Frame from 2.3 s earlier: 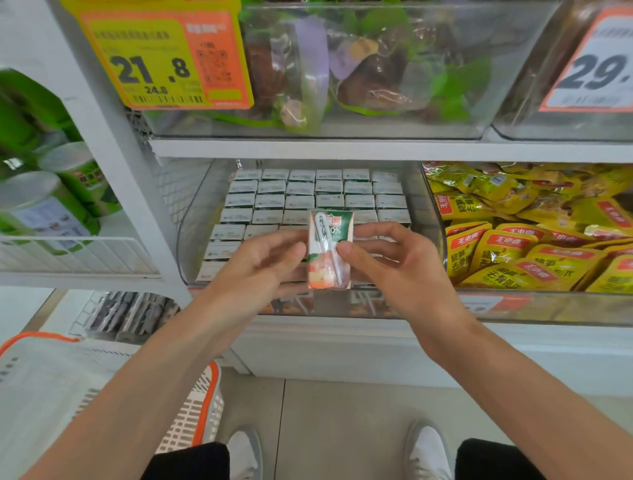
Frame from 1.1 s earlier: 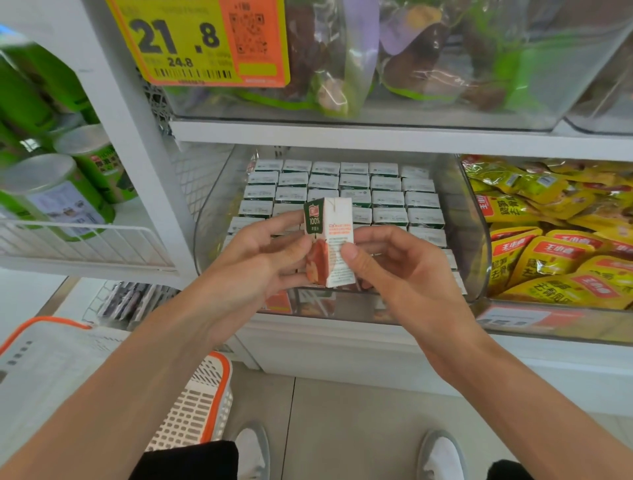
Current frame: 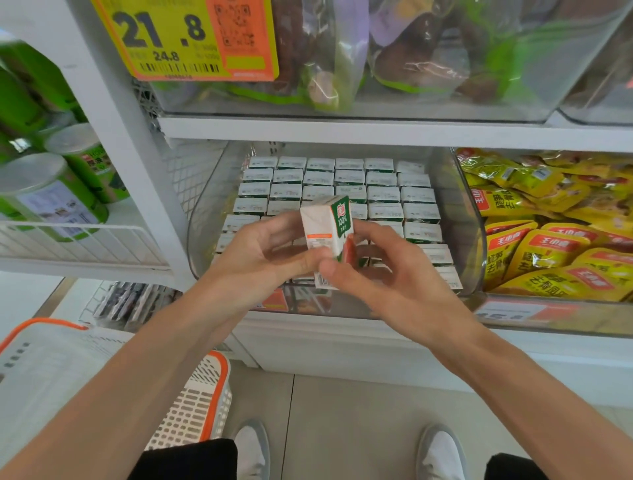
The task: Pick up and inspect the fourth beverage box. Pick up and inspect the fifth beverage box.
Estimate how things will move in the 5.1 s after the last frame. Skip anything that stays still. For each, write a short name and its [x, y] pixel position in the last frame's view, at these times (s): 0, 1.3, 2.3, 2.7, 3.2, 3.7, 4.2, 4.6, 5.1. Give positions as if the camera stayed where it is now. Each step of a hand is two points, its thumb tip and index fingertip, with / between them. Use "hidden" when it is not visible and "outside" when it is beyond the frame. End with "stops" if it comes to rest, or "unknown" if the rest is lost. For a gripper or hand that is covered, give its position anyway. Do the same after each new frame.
apple juice carton with straw: [328, 240] [325, 228] [333, 226] [347, 243] [338, 233] [350, 237] [365, 256] [357, 277] [349, 311]
left hand: [329, 254]/[333, 216] [341, 266]/[302, 220] [338, 264]/[325, 186] [317, 226]/[342, 200] [324, 232]/[328, 183] [332, 264]/[331, 203] [349, 275]/[350, 231] [350, 291]/[350, 257] [351, 287]/[350, 262]
right hand: [325, 258]/[323, 233] [319, 282]/[330, 205] [348, 241]/[354, 193] [357, 220]/[342, 216] [350, 226]/[353, 196] [357, 244]/[354, 204] [367, 258]/[362, 230] [367, 280]/[359, 259] [401, 285]/[392, 259]

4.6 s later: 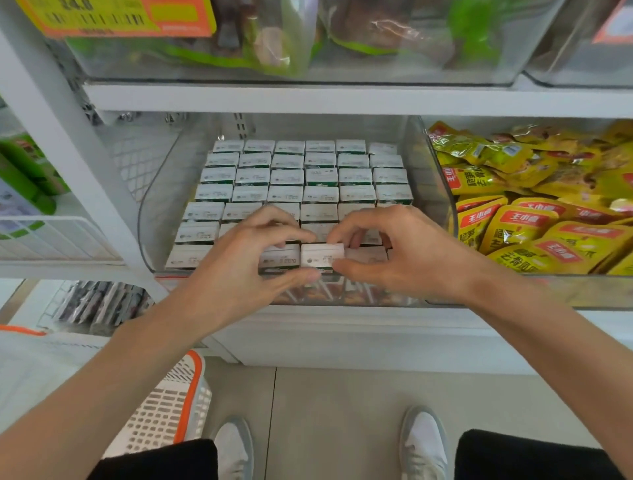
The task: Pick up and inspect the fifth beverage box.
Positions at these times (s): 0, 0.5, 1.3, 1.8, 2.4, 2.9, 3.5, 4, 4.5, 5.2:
apple juice carton with straw: [322, 260] [305, 302] stops
apple juice carton with straw: [366, 259] [365, 262] [327, 242] [316, 244] [315, 252] [309, 244] [300, 237] [305, 229] [297, 239] [295, 235]
left hand: [318, 277]/[320, 241] [320, 272]/[320, 247] [324, 228]/[327, 197] [305, 234]/[320, 204] [304, 258]/[328, 237] [292, 250]/[313, 220] [286, 244]/[294, 215] [280, 237]/[289, 207] [291, 244]/[300, 207] [300, 267]/[294, 207]
right hand: [338, 264]/[328, 243] [374, 268]/[364, 241] [350, 212]/[343, 186] [343, 242]/[346, 217] [342, 235]/[318, 227] [325, 245]/[323, 219] [325, 245]/[321, 226] [333, 233]/[331, 225] [313, 249]/[311, 226] [307, 270]/[302, 227]

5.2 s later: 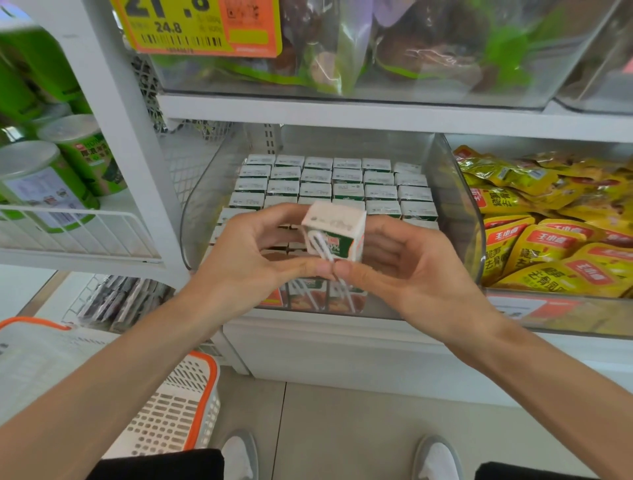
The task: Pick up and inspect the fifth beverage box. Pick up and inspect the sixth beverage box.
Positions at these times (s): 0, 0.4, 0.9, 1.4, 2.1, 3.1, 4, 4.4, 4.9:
apple juice carton with straw: [333, 238] [337, 238] [348, 237] [358, 241] [354, 231] [392, 274] [388, 287] stops
apple juice carton with straw: [426, 281] [426, 281] [426, 281] [426, 281] [426, 281] [426, 281] [447, 274] [459, 269] [458, 267]
left hand: [334, 270]/[329, 214] [334, 257]/[329, 208] [308, 221]/[325, 189] [320, 227]/[344, 201] [336, 257]/[339, 210] [387, 293]/[387, 251] [427, 283]/[413, 257] [441, 283]/[428, 251] [440, 281]/[433, 253]
right hand: [339, 274]/[335, 234] [344, 267]/[339, 217] [369, 223]/[368, 195] [372, 222]/[348, 242] [358, 244]/[357, 198] [411, 269]/[392, 255] [434, 280]/[427, 255] [439, 271]/[440, 243] [441, 272]/[440, 248]

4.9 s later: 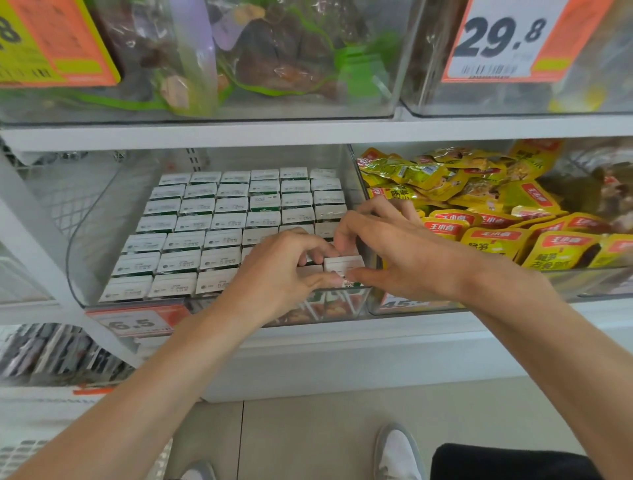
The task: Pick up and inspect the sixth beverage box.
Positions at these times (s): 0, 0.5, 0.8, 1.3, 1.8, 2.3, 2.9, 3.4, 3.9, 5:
apple juice carton with straw: [344, 268] [341, 268] [349, 250] [306, 244] [239, 244] [234, 244] [226, 243] [226, 244] [226, 240] [232, 245]
left hand: [346, 281]/[341, 255] [342, 276]/[338, 255] [347, 245]/[340, 236] [292, 248]/[300, 219] [210, 239]/[233, 223] [208, 243]/[222, 223] [212, 237]/[228, 223] [210, 234]/[222, 223] [209, 246]/[218, 221] [224, 253]/[233, 218]
right hand: [345, 273]/[339, 251] [355, 248]/[332, 236] [351, 253]/[347, 212] [316, 237]/[317, 202] [259, 246]/[269, 232] [260, 245]/[261, 247] [240, 259]/[240, 229] [239, 261]/[240, 237] [257, 250]/[248, 231] [236, 260]/[245, 234]

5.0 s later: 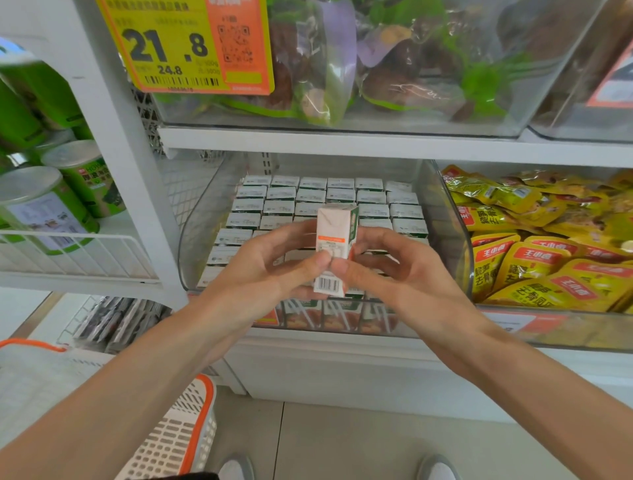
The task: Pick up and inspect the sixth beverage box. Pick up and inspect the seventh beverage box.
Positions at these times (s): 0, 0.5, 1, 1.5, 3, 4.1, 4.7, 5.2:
apple juice carton with straw: [335, 249] [326, 242] [345, 252] [341, 242] [352, 247] [436, 263] [443, 265] [446, 270]
left hand: [327, 256]/[333, 223] [337, 265]/[313, 225] [326, 275]/[330, 232] [333, 263]/[327, 212] [337, 253]/[333, 202] [433, 274]/[425, 220] [415, 288]/[415, 259] [367, 275]/[384, 256]
right hand: [338, 263]/[341, 239] [336, 266]/[333, 237] [354, 276]/[344, 230] [349, 256]/[351, 211] [368, 237]/[371, 208] [441, 265]/[429, 217] [425, 270]/[416, 231] [419, 287]/[408, 239]

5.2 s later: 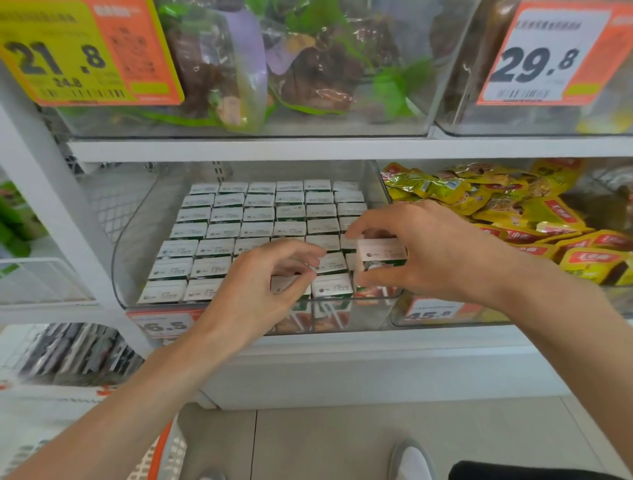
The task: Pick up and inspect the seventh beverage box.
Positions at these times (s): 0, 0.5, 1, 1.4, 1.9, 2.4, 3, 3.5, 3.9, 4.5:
apple juice carton with straw: [380, 263] [372, 272] [372, 283] [371, 288] [372, 289] [372, 289] [372, 289] hidden hidden hidden
peach juice carton with straw: hidden hidden hidden hidden [361, 261] [366, 238] [263, 258] [260, 256] [262, 257] [266, 257]
left hand: [310, 275]/[325, 255] [301, 280]/[317, 263] [306, 285]/[321, 265] [319, 297]/[329, 278] [301, 289]/[317, 276] [281, 281]/[299, 255] [243, 252]/[261, 243] [237, 247]/[249, 229] [248, 263]/[252, 228] [245, 256]/[262, 238]
right hand: [357, 282]/[345, 237] [354, 286]/[337, 256] [360, 290]/[345, 261] [365, 271]/[346, 265] [355, 269]/[345, 247] [353, 229]/[342, 208] [281, 256]/[285, 216] [282, 263]/[282, 243] [276, 258]/[277, 247] [271, 271]/[275, 250]

